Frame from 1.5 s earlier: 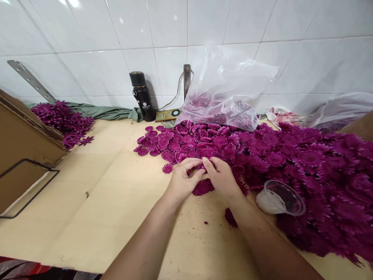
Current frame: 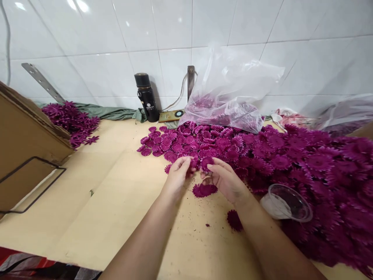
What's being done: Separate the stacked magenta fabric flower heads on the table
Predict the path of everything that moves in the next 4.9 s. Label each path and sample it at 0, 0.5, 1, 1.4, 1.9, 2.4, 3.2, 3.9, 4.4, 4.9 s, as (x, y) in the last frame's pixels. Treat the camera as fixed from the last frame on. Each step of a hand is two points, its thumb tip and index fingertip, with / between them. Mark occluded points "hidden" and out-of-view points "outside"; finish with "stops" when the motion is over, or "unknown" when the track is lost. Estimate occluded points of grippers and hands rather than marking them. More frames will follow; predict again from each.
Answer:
stack of magenta fabric flower heads: (206, 163) (207, 164) (202, 167) (198, 172) (201, 180) (208, 163) (194, 170) (205, 167) (203, 169) (193, 176)
left hand: (191, 158)/(194, 159) (200, 167)/(205, 164) (204, 168)/(204, 166) (191, 160)/(188, 162) (168, 155)/(165, 157) (196, 164)/(199, 159) (186, 159)/(187, 159) (188, 163)/(190, 156) (207, 169)/(204, 169) (192, 157)/(188, 163)
right hand: (207, 165)/(206, 166) (203, 164)/(205, 167) (203, 161)/(205, 173) (191, 174)/(189, 177) (194, 180)/(197, 187) (207, 161)/(212, 171) (194, 174)/(198, 181) (203, 169)/(200, 168) (202, 164)/(205, 174) (193, 176)/(203, 183)

